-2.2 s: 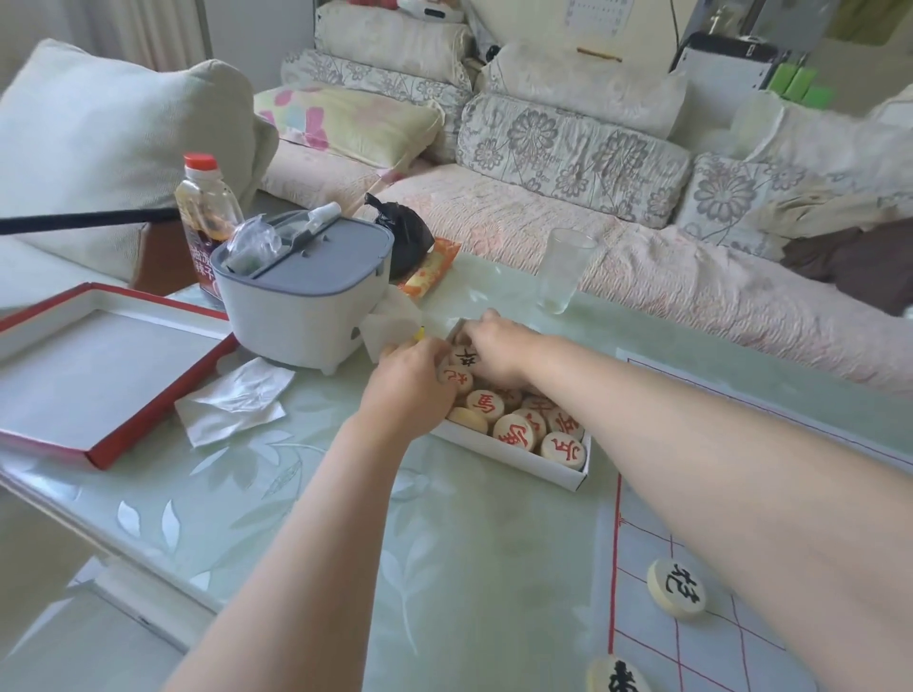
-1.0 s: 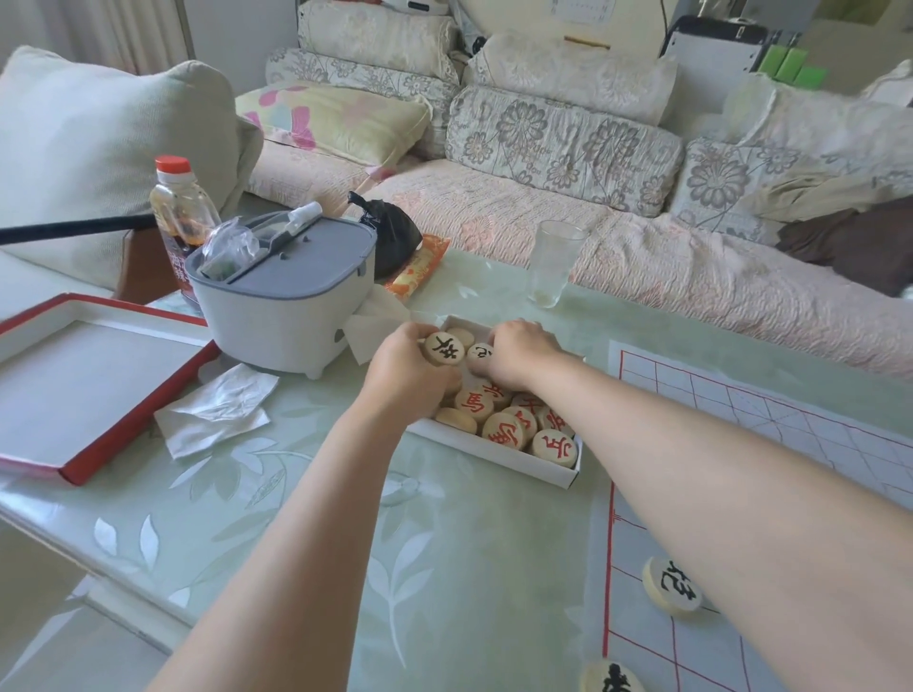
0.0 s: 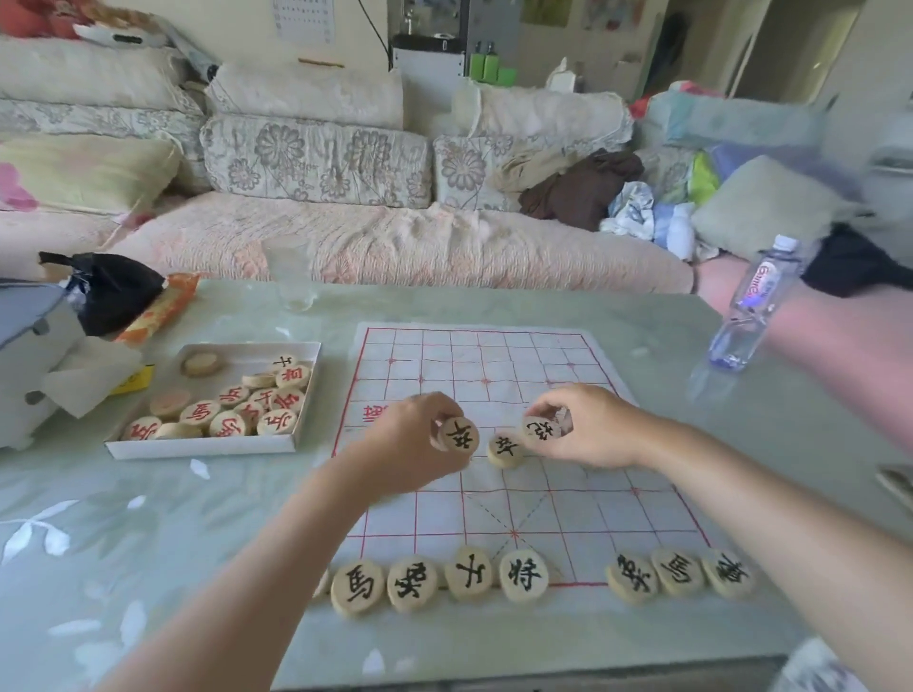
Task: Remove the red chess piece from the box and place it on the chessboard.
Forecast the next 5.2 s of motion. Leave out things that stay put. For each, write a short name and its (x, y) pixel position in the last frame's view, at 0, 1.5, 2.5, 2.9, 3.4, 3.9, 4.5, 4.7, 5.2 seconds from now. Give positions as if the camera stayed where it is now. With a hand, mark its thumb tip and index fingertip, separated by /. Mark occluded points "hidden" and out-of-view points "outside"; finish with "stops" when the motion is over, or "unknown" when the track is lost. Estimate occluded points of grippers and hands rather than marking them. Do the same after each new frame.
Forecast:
round wooden chess piece with black 卒: (456, 435) (670, 442) (667, 454) stops
round wooden chess piece with black 炮: (542, 429) (638, 489) stops
round wooden chess piece with black 士: (285, 364) (285, 364) (285, 364) (283, 362) (261, 364) (239, 367) (218, 381) (219, 377) (347, 363)
round wooden chess piece with red 炮: hidden hidden hidden hidden hidden hidden (241, 382) (248, 355) (413, 334)
left hand: (467, 456)/(466, 422) (615, 452)/(613, 440) (350, 380)/(355, 372) (239, 380)/(239, 358) (246, 372)/(240, 347) (237, 375)/(229, 333) (217, 392)/(201, 354) (226, 387)/(202, 355) (350, 374)/(347, 339)
right hand: (521, 440)/(525, 422) (659, 451)/(651, 426) (397, 384)/(385, 383) (291, 361)/(281, 357) (263, 364)/(284, 346) (225, 374)/(221, 336) (234, 377)/(238, 375) (240, 373)/(237, 352) (408, 345)/(408, 332)

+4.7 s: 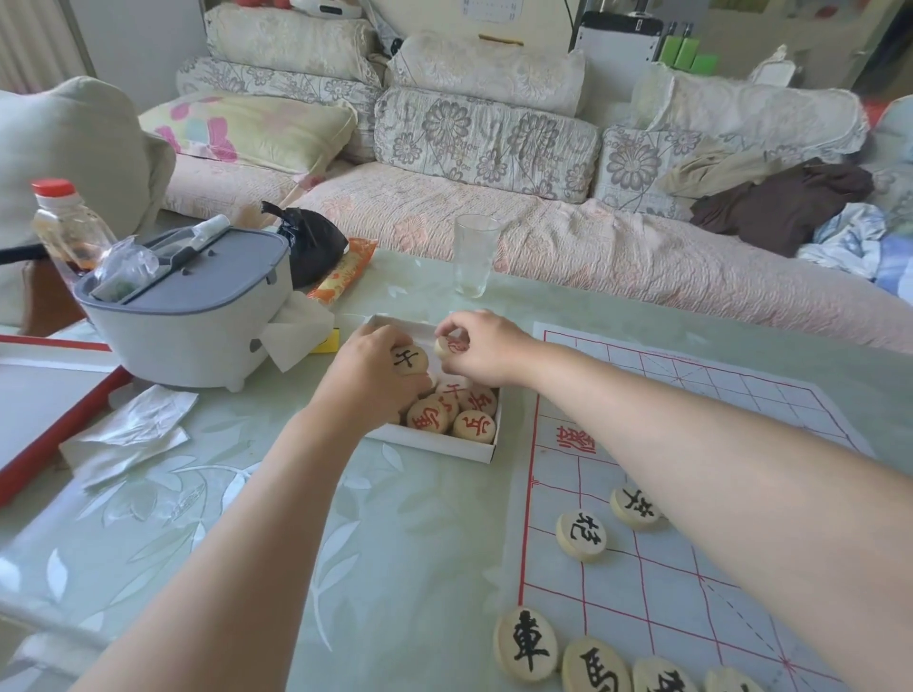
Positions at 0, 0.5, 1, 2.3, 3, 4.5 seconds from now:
round wooden chess piece with black 士: (408, 358) (553, 374) (555, 421) (774, 490) outside hidden
round wooden chess piece with red 炮: (451, 344) (639, 357) (592, 366) (578, 371) stops
left hand: (431, 375)/(408, 334) (577, 393)/(573, 350) (576, 439)/(568, 390) (838, 539)/(809, 472) outside (369, 371)/(374, 356)
right hand: (439, 361)/(435, 336) (637, 370)/(631, 353) (592, 378)/(604, 383) (807, 553)/(777, 484) outside (397, 348)/(391, 326)

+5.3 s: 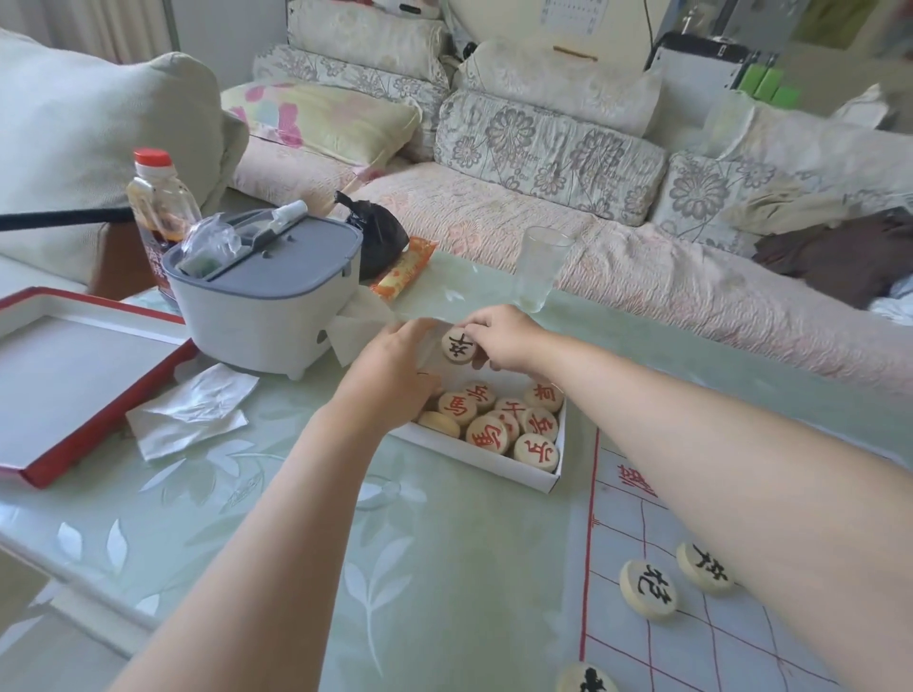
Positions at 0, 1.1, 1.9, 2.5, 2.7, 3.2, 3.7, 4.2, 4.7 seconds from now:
round wooden chess piece with black 卒: (459, 345) (439, 347) (644, 505) (650, 463) (628, 481) (598, 515) stops
round wooden chess piece with red 炮: hidden (480, 353) (714, 500) (686, 495) (677, 493) (651, 487) (720, 509) (849, 479) outside
left hand: (440, 373)/(437, 311) (454, 361)/(435, 315) (668, 522)/(660, 476) (652, 489)/(657, 437) (607, 490)/(625, 436) (589, 472)/(603, 438) (710, 492)/(711, 469) (828, 485)/(823, 447) (889, 519)/(861, 476)
right hand: (471, 326)/(454, 335) (460, 361)/(466, 340) (705, 508)/(699, 479) (647, 482)/(633, 446) (619, 503)/(611, 475) (615, 505)/(607, 460) (715, 527)/(700, 491) (838, 489)/(830, 472) (912, 509)/(910, 490)

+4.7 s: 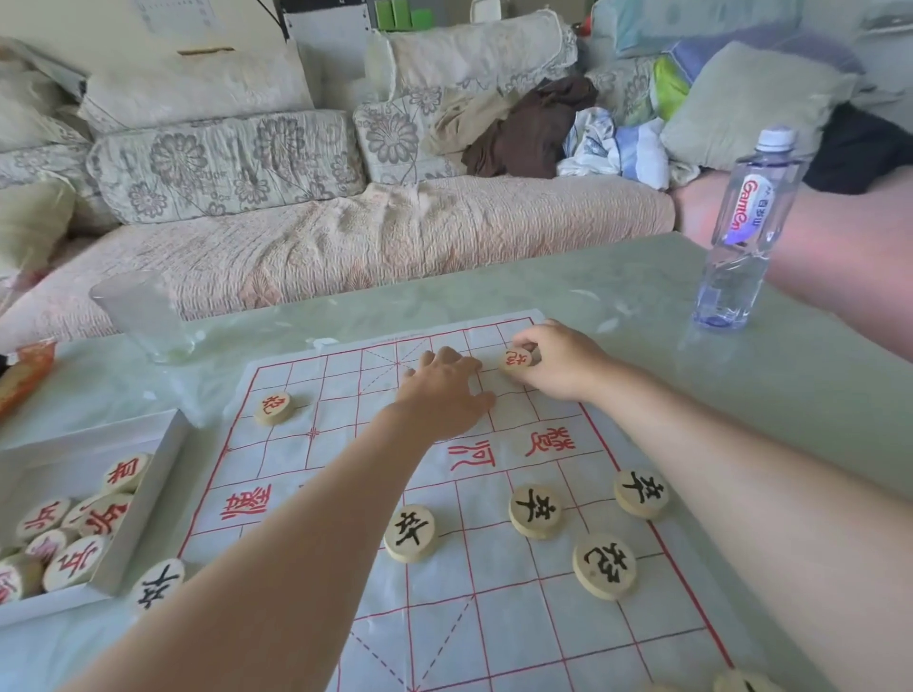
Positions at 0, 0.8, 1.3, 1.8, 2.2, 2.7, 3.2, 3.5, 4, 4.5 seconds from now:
round wooden chess piece with red 相: (126, 472) (126, 472) (126, 472) (124, 467) (126, 466) (157, 432) (315, 481) (318, 489) stops
round wooden chess piece with red 兵: (104, 515) (104, 515) (104, 515) (104, 515) (104, 515) (80, 488) (249, 467) (298, 451) (312, 412) (307, 434)
left hand: (492, 387)/(479, 357) (262, 432)/(276, 427) outside/(41, 496) (54, 510)/(95, 486) (74, 505)/(98, 488) (48, 470)/(64, 443) (218, 458)/(234, 442) (271, 447)/(268, 446) (252, 430)/(262, 402) (269, 435)/(270, 397)
right hand: (504, 368)/(513, 348) (284, 439)/(273, 420) (110, 479)/(79, 472) (107, 478)/(97, 459) (123, 474)/(109, 445) (156, 420)/(149, 418) (303, 466)/(311, 463) (300, 469)/(291, 436) (285, 430)/(302, 398) (278, 442)/(298, 418)

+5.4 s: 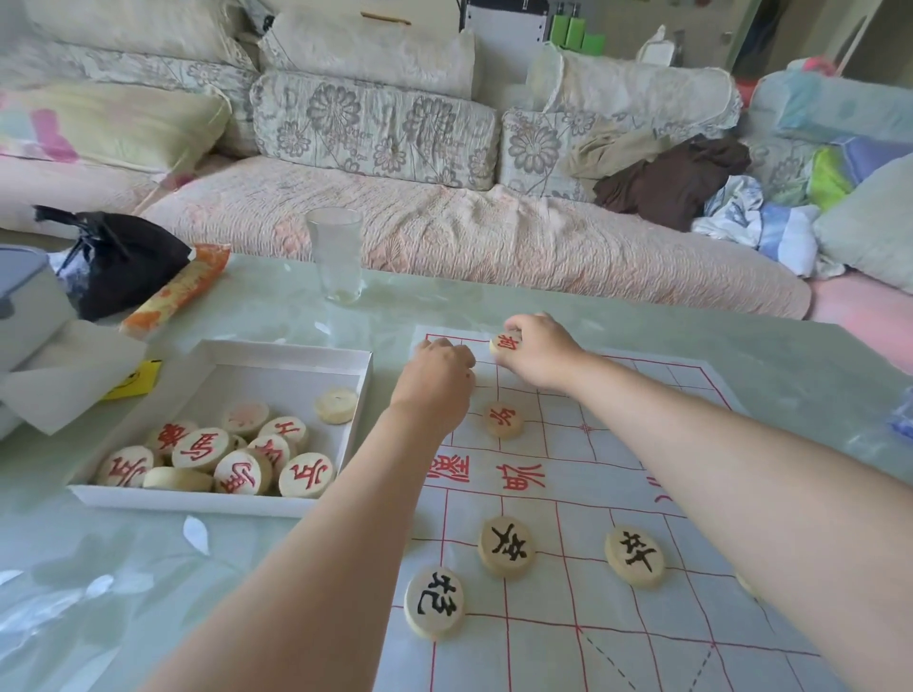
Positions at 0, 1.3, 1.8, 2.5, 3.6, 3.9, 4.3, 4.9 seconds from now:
round wooden chess piece with red 兵: (337, 405) (335, 407) (303, 389) (259, 405) (430, 403) hidden hidden hidden
round wooden chess piece with red 兵: (307, 475) (307, 475) (307, 475) (301, 477) (571, 405) (596, 398) (592, 426) hidden
left hand: (464, 368)/(468, 362) (264, 406)/(289, 388) (292, 422)/(302, 358) (269, 427)/(259, 372) (436, 397)/(418, 383) (457, 398)/(454, 360) (518, 403)/(508, 376) (478, 384)/(474, 366)
right hand: (495, 351)/(504, 351) (321, 408)/(319, 371) (313, 360)/(313, 395) (285, 502)/(287, 460) (563, 429)/(569, 399) (580, 405)/(591, 399) (581, 439)/(593, 400) (517, 414)/(517, 387)

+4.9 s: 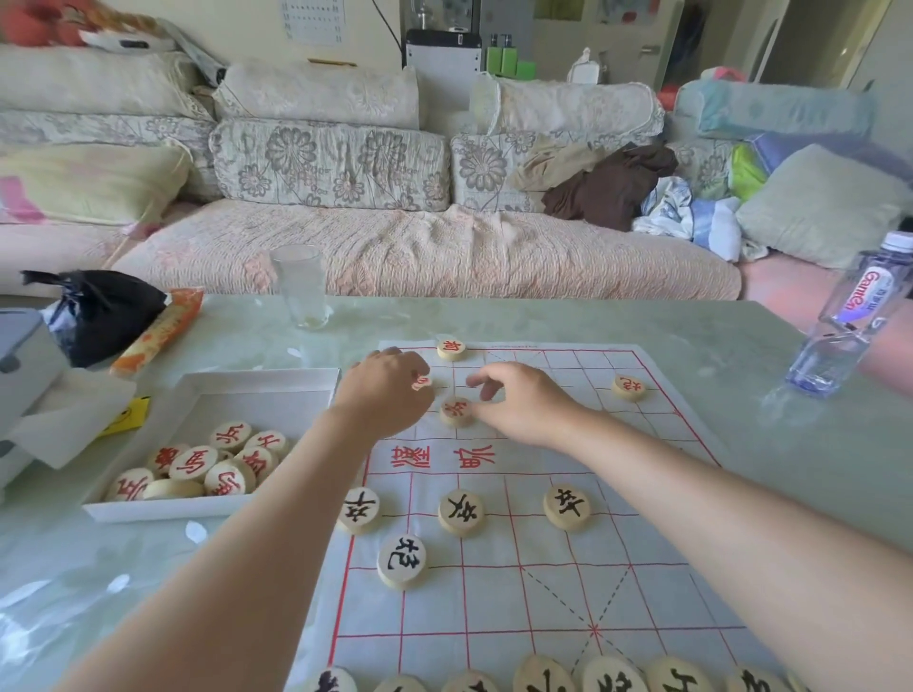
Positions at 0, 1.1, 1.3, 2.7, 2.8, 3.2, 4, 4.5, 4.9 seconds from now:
round wooden chess piece with red 馬: (230, 481) (230, 481) hidden (340, 368) (379, 362) (473, 369) (461, 325) (418, 340) (425, 344)
round wooden chess piece with red character: hidden (260, 445) (263, 425) (426, 385) (465, 376) (518, 361) (484, 383) stops
left hand: (431, 383)/(428, 369) (217, 443)/(231, 436) (229, 419)/(254, 400) (354, 384)/(350, 352) (392, 382)/(386, 346) (484, 373)/(472, 347) (452, 322)/(451, 321) (403, 360)/(405, 354) (412, 353)/(416, 343)
right hand: (464, 403)/(465, 382) (252, 448)/(256, 437) (250, 413)/(257, 411) (409, 399)/(420, 377) (451, 387)/(461, 373) (506, 365)/(516, 360) (451, 341)/(453, 322) (415, 349)/(423, 345) (448, 338)/(441, 329)

